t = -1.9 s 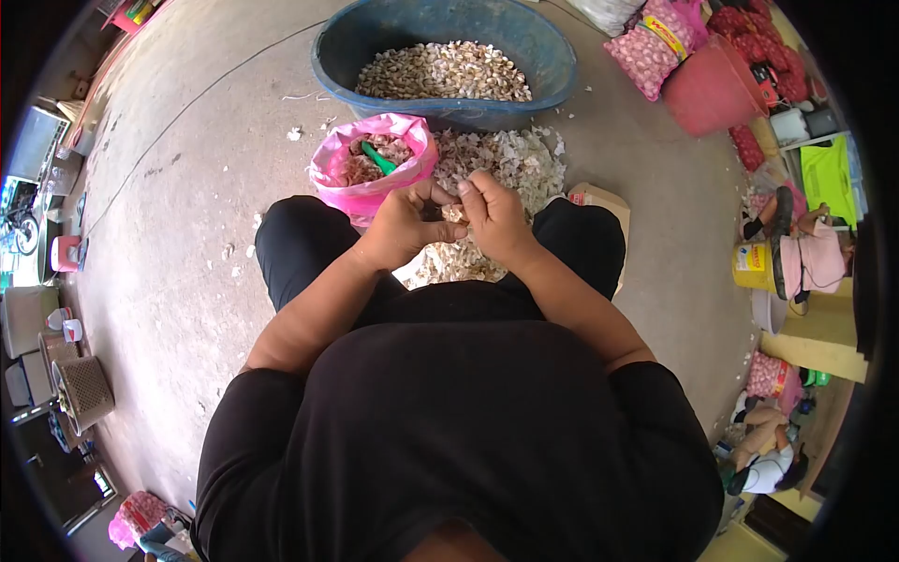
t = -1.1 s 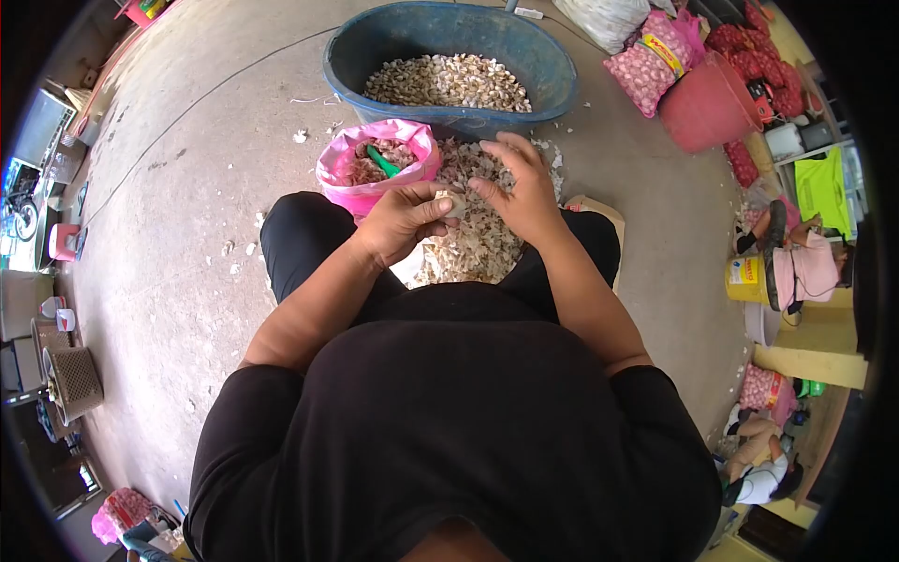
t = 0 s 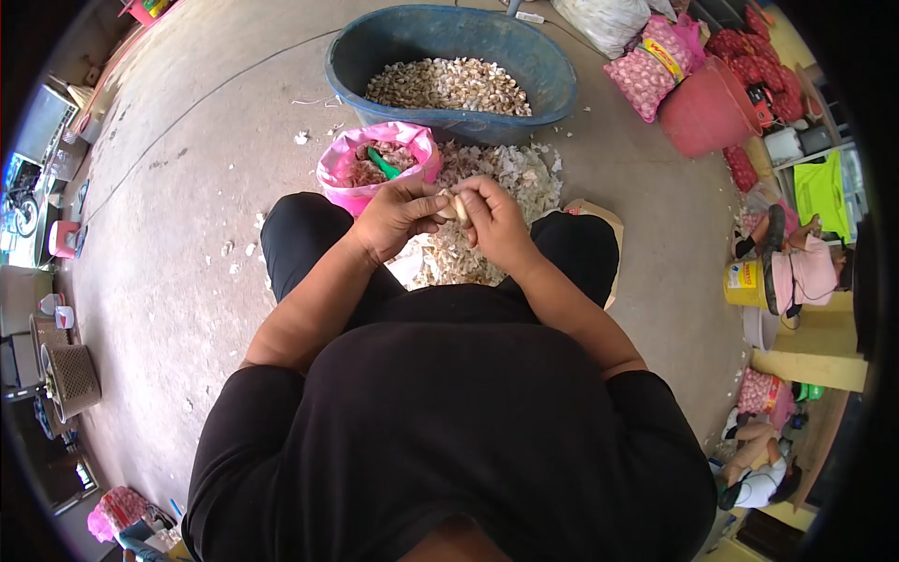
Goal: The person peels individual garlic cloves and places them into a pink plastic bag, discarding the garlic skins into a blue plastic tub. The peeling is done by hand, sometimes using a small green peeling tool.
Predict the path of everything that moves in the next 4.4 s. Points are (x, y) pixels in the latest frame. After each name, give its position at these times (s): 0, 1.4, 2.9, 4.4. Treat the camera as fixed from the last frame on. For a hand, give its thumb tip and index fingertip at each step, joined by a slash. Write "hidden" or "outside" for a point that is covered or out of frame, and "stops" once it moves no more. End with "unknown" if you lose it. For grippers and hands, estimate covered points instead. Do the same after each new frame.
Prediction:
small garlic clove cluster: (452, 207) (458, 203) (420, 212) hidden
left hand: (441, 198)/(449, 195) (450, 205)/(453, 202) (437, 184)/(440, 193) (369, 176)/(366, 169)
right hand: (461, 196)/(458, 196) (469, 190)/(466, 197) (481, 206)/(464, 185) (398, 173)/(387, 165)

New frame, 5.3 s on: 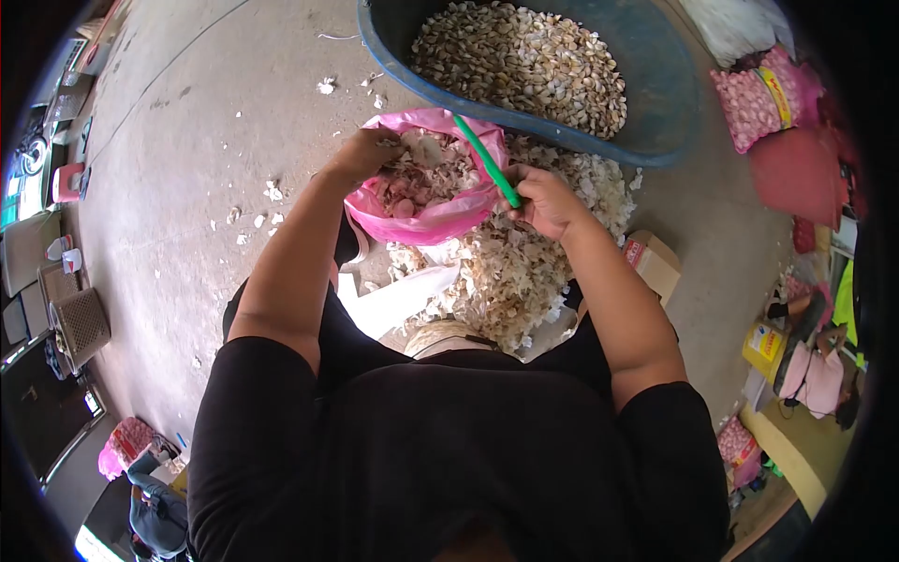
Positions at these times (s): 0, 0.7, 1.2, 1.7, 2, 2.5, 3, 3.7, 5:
green knife: (486, 159) (569, 203) (517, 205) (477, 195) (532, 209) (487, 198) (469, 190) hidden (459, 171)
garlic bulb: hidden hidden (417, 152) (435, 166) (426, 171) (411, 189) (392, 163) (507, 300) (553, 194)
left hand: (393, 148)/(395, 142) (422, 172)/(416, 155) (431, 162)/(418, 145) (431, 143)/(429, 143) (404, 136)/(439, 151) (404, 143)/(446, 165) (362, 142)/(393, 134) (492, 249)/(536, 285) (545, 164)/(539, 185)
right hand: (513, 189)/(500, 179) (590, 221)/(580, 213) (522, 235)/(529, 232) (489, 244)/(489, 203) (550, 255)/(546, 220) (528, 259)/(513, 222) (471, 178)/(484, 164) (589, 277)/(571, 272) (558, 193)/(558, 192)

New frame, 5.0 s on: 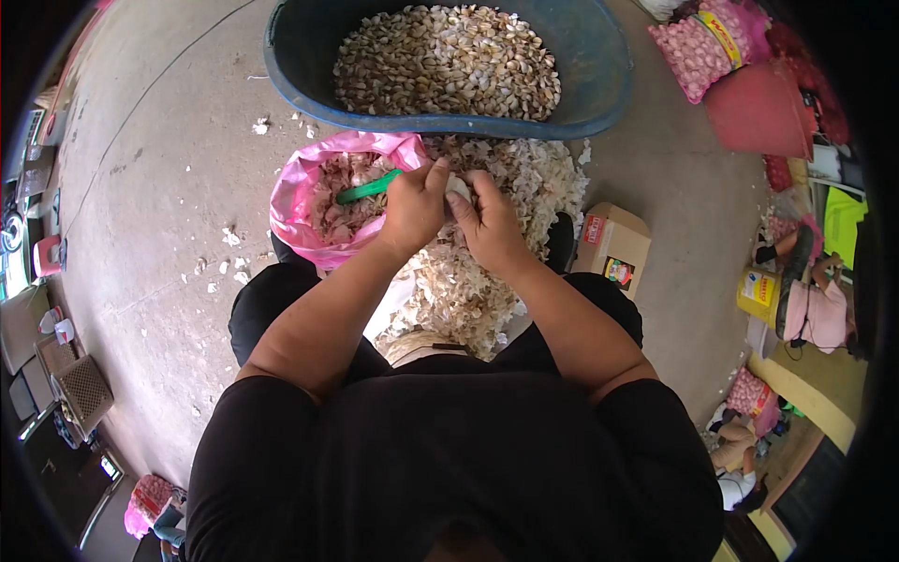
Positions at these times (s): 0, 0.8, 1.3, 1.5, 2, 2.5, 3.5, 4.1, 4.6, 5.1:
garlic bulb: (457, 191) (483, 199) (483, 203) (480, 200) (481, 204) (478, 193) (460, 210) (456, 192) (468, 194) (472, 188)
left hand: (443, 163)/(446, 185) (468, 179)/(464, 188) (458, 173)/(482, 202) (455, 167)/(475, 191) (467, 167)/(485, 181) (482, 182)/(482, 197) (462, 188)/(477, 192) (464, 197)/(462, 183) (472, 201)/(471, 180) (466, 187)/(467, 182)
right hand: (454, 191)/(459, 188) (500, 171)/(487, 192) (499, 181)/(497, 189) (495, 177)/(492, 186) (499, 181)/(492, 193) (484, 188)/(491, 205) (506, 180)/(498, 188) (471, 203)/(476, 208) (481, 204)/(489, 203) (471, 203)/(476, 205)

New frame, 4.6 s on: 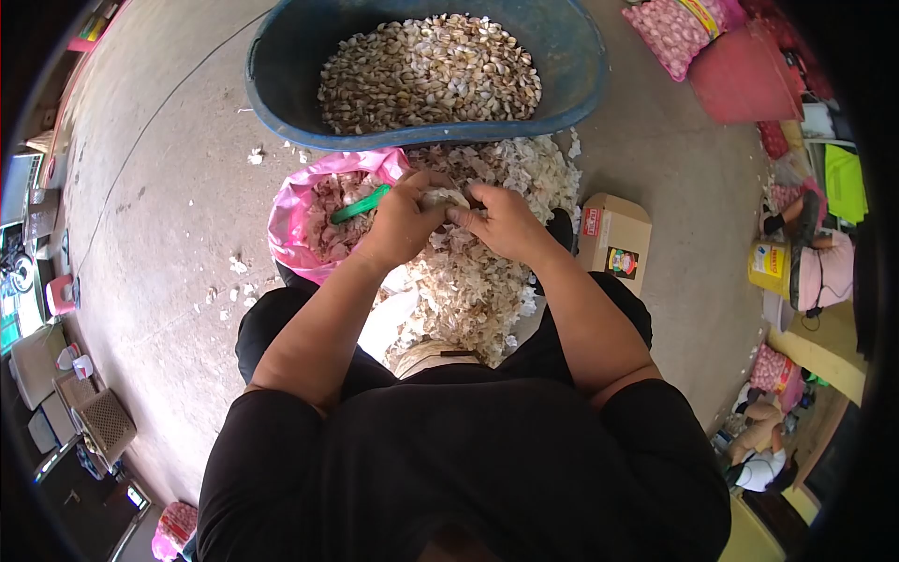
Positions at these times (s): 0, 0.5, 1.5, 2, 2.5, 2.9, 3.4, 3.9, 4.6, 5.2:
garlic bulb: (444, 200) (448, 193) (455, 201) (435, 190) (439, 190) (442, 191) (451, 197) (450, 209) (442, 220) (442, 211)
left hand: (448, 205)/(446, 186) (442, 193)/(444, 188) (454, 208)/(456, 196) (440, 195)/(443, 183) (432, 183)/(428, 186) (429, 182)/(434, 190) (441, 191)/(447, 193) (448, 194)/(445, 208) (447, 226)/(436, 207) (439, 216)/(438, 202)
right hand: (457, 207)/(466, 206) (446, 207)/(453, 209) (459, 204)/(460, 201) (472, 199)/(460, 210) (429, 203)/(443, 210) (434, 195)/(433, 214) (444, 208)/(459, 232) (446, 221)/(450, 237) (453, 221)/(461, 209) (449, 230)/(459, 220)

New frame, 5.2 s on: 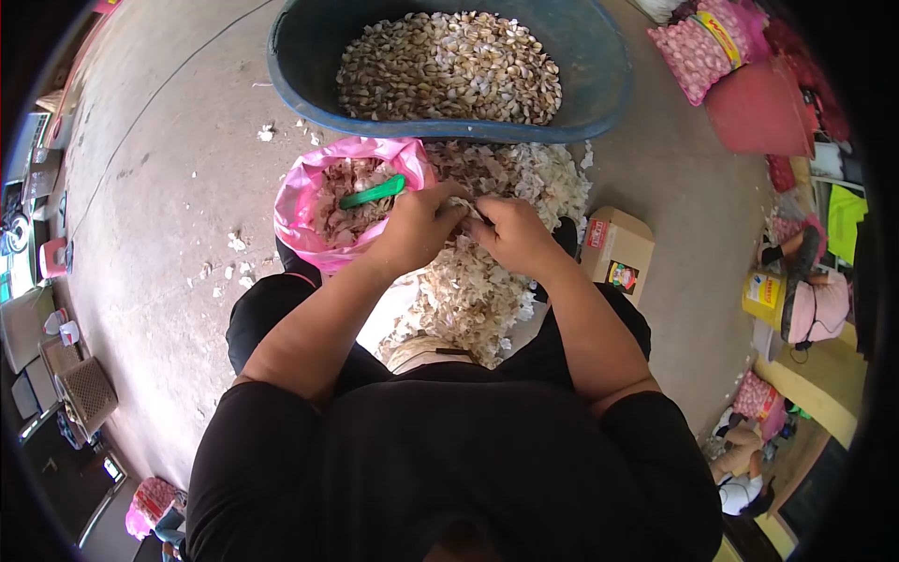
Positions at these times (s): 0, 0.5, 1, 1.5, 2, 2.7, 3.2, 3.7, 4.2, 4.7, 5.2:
blue plastic tub: (449, 56) (449, 56) (449, 56) (449, 56) (449, 56) (449, 56) (449, 56) (449, 56) (449, 56) (438, 66) (426, 72)
garlic bulb: (464, 208) (456, 210) (442, 204) (435, 204) (431, 196) (454, 209) (459, 201) (460, 220) (463, 220) (487, 145) hidden
left hand: (461, 213)/(460, 199) (459, 209)/(462, 206) (443, 193)/(449, 193) (440, 204)/(442, 193) (424, 196)/(427, 188) (447, 217)/(439, 209) (452, 207)/(449, 224) (460, 230)/(453, 215) (454, 233)/(466, 208) (438, 113)/(421, 100) (246, 78)/(248, 83)
right hand: (469, 228)/(479, 219) (461, 219)/(460, 218) (464, 223)/(465, 225) (459, 202)/(455, 209) (420, 220)/(427, 204) (442, 235)/(445, 207) (452, 209)/(435, 216) (457, 243)/(465, 239) (453, 240)/(446, 235) (469, 145)/(478, 152) (456, 139)/(452, 111)

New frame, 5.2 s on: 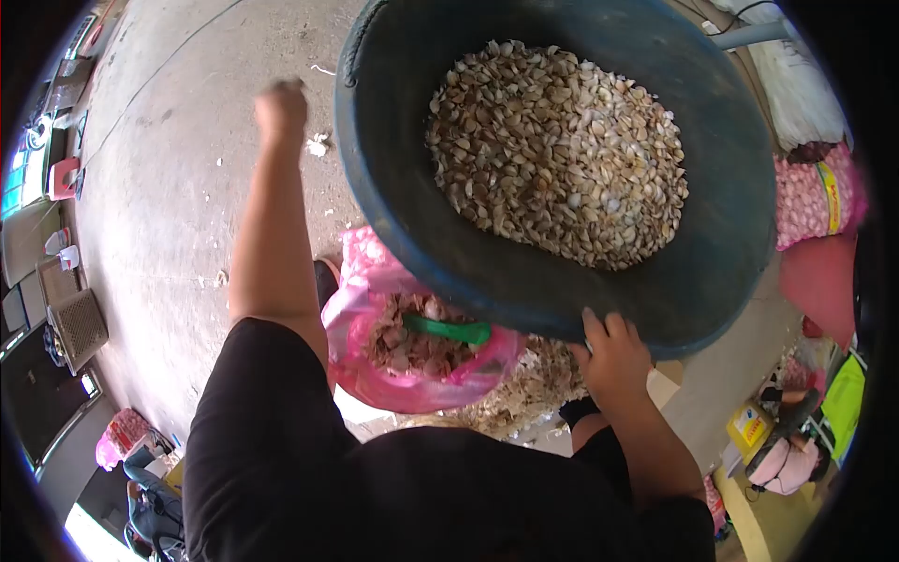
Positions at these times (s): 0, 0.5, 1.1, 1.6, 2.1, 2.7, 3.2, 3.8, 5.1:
blue plastic tub: (556, 157) (544, 167) (619, 193) stops
garlic bulb: hidden hidden (622, 416) (556, 513) (569, 468) (562, 469) (569, 471) (550, 458) (569, 477)
left hand: (300, 84)/(302, 88) (320, 130)/(315, 136) (583, 406)/(577, 386) (553, 525)/(559, 503) (570, 482)/(578, 465) (564, 475)/(566, 459) (564, 471)/(568, 450) (541, 449)/(553, 450) (575, 476)/(572, 461)
right hand: (576, 352)/(589, 312) (577, 351)/(588, 313) (647, 393)/(626, 388) (567, 513)/(567, 500) (601, 465)/(586, 448) (554, 483)/(577, 461) (574, 491)/(572, 475) (583, 450)/(580, 438) (571, 484)/(579, 479)

